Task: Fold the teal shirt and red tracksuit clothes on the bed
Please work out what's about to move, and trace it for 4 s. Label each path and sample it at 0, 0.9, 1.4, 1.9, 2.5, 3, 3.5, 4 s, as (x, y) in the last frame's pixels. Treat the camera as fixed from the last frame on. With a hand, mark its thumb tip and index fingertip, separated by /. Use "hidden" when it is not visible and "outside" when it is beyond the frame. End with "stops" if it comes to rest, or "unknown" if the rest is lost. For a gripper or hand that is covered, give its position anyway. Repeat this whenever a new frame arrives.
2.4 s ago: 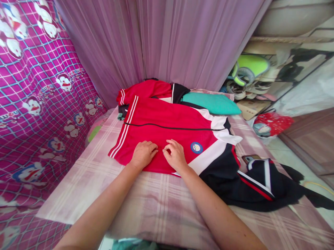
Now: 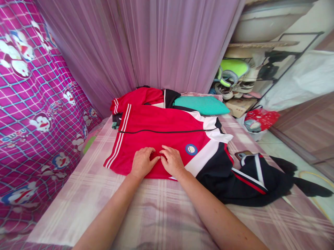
left hand: (158, 156)/(155, 153) (154, 159)/(157, 156) (154, 161)/(158, 156) (154, 160)/(158, 155) (142, 161)/(145, 153) (154, 162)/(157, 155) (154, 162)/(159, 156) (150, 162)/(154, 157)

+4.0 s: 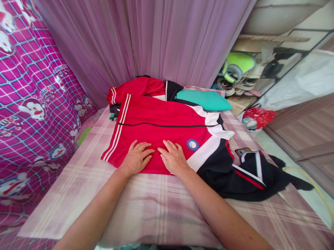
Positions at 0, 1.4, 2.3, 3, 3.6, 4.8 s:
left hand: (150, 156)/(154, 151) (158, 160)/(159, 151) (158, 161)/(160, 151) stops
right hand: (161, 155)/(157, 149) (157, 144)/(157, 145) (161, 133)/(160, 127) (151, 122)/(153, 119) (141, 118)/(142, 117) (134, 126)/(131, 120)

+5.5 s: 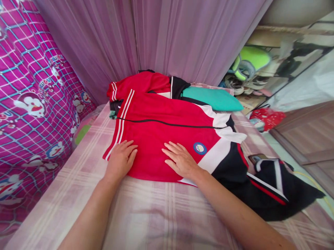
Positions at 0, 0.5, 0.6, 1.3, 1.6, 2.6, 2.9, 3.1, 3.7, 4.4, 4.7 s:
left hand: (136, 150)/(138, 148) (116, 147)/(115, 141) (115, 148)/(113, 145) (116, 148)/(109, 148) (109, 151)/(104, 145) (163, 169)/(162, 155) stops
right hand: (165, 161)/(160, 151) (166, 160)/(162, 151) (167, 160)/(163, 150) (167, 159)/(163, 149) (167, 159)/(162, 150) (168, 157)/(163, 150) (168, 158)/(163, 153) (168, 159)/(162, 153) (169, 152)/(167, 144) (166, 138)/(165, 129) (158, 133)/(158, 126)

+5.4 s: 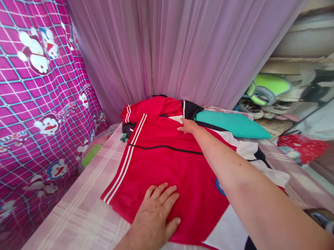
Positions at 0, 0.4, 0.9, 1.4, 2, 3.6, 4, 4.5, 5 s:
red, white and black tracksuit jacket: (183, 154) (185, 156) (185, 155) (184, 152) (183, 153) (189, 154) (189, 154) (190, 157) (195, 157)
left hand: (175, 219)/(180, 195) (175, 218)/(180, 195) (176, 219)/(180, 195) (179, 222)/(181, 196) (182, 223)/(182, 196) unknown
right hand: (178, 128)/(180, 120) (183, 145)/(179, 146) (178, 128)/(178, 130) (180, 118)/(180, 116) (159, 115)/(159, 114) (236, 179)/(231, 172) (237, 180)/(232, 173) (236, 179)/(235, 171) (239, 180)/(237, 171)

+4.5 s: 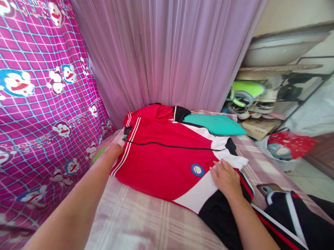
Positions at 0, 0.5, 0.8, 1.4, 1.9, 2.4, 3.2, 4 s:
left hand: (124, 146)/(122, 148) (126, 147)/(125, 151) (126, 147)/(123, 148) (143, 158)/(141, 148) (145, 151)/(144, 149) unknown
right hand: (212, 167)/(214, 162) (213, 167)/(214, 161) (213, 167)/(213, 162) (197, 157)/(197, 148) (205, 160)/(207, 153) (205, 160)/(207, 153) (212, 176)/(211, 165) (230, 195)/(224, 190)

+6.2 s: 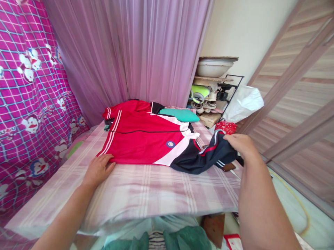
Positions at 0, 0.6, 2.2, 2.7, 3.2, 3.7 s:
left hand: (115, 162)/(114, 158) (114, 162)/(114, 158) (115, 137)/(112, 138) (106, 141)/(105, 143) (102, 146)/(97, 150) (129, 147)/(129, 144)
right hand: (222, 136)/(223, 141) (192, 139)/(191, 140) (186, 119)/(187, 117) (192, 140)/(195, 138) (195, 146)/(196, 141) (179, 127)/(182, 120)

